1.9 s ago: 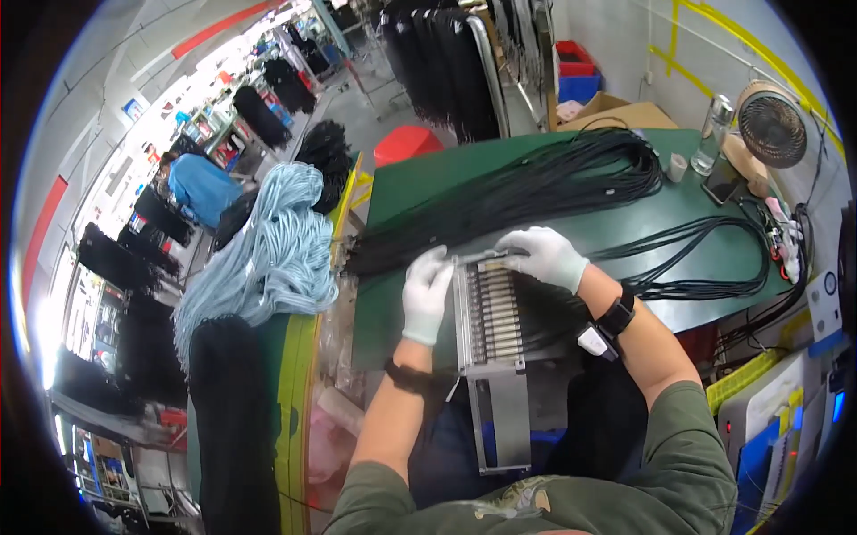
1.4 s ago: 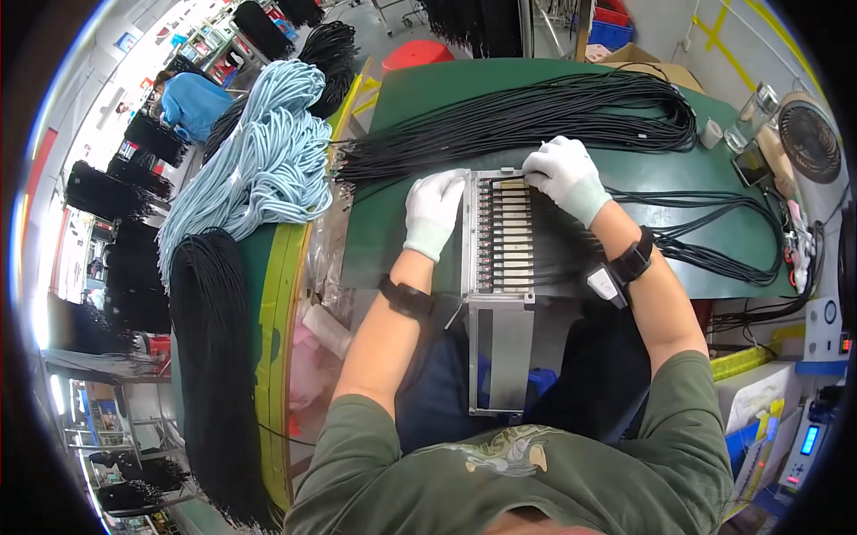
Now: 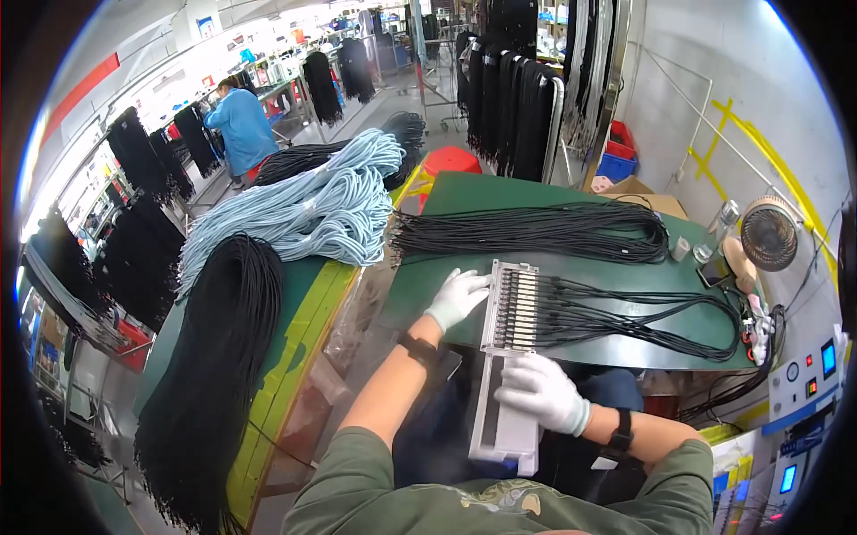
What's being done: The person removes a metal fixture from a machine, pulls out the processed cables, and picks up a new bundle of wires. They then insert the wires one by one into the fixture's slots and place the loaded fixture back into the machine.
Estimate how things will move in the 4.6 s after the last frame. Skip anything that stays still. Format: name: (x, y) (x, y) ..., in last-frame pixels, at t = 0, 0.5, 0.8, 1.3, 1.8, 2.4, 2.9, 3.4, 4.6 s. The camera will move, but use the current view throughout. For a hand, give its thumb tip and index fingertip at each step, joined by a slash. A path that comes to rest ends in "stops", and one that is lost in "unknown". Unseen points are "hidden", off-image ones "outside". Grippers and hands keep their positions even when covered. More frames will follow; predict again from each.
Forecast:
left hand: (488, 292)/(491, 279) (489, 297)/(494, 284) (513, 285)/(516, 272) (474, 306)/(478, 290) (460, 291)/(466, 276) (478, 295)/(484, 281) (490, 298)/(491, 281) (486, 301)/(488, 285) (469, 296)/(484, 279)
right hand: (520, 402)/(502, 388) (555, 290)/(554, 268) (775, 360)/(786, 283) (765, 353)/(767, 273) (745, 429)/(755, 381) (721, 454)/(721, 446) (578, 307)/(567, 315) (569, 308)/(558, 313) (570, 307)/(562, 315)

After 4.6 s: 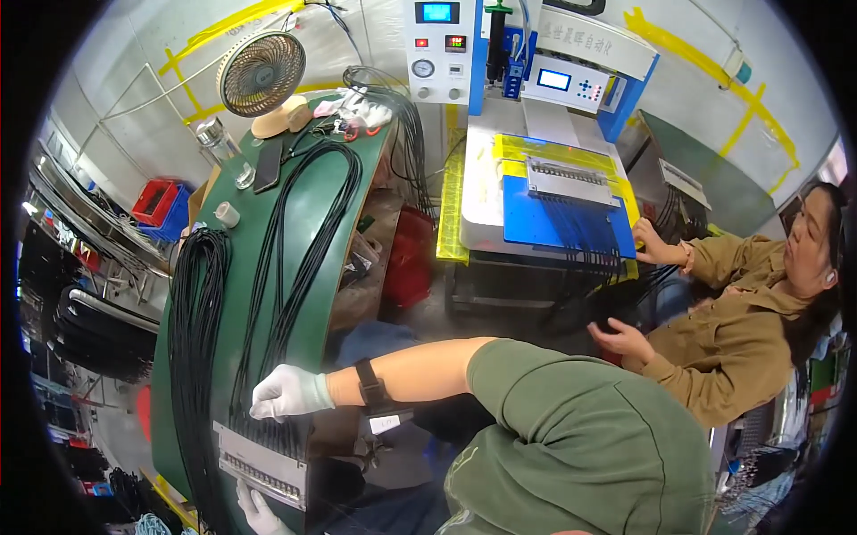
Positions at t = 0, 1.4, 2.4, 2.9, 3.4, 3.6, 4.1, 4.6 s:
left hand: (260, 495)/(242, 479) (255, 494)/(241, 481) (264, 473)/(248, 463) (266, 476)/(250, 465) (263, 471)/(248, 460) stops
right hand: (254, 414)/(265, 417) (251, 428)/(260, 430) outside (366, 526)/(374, 518) (285, 428)/(305, 426) (287, 429)/(308, 426) (300, 438)/(317, 433) (316, 440)/(324, 439)

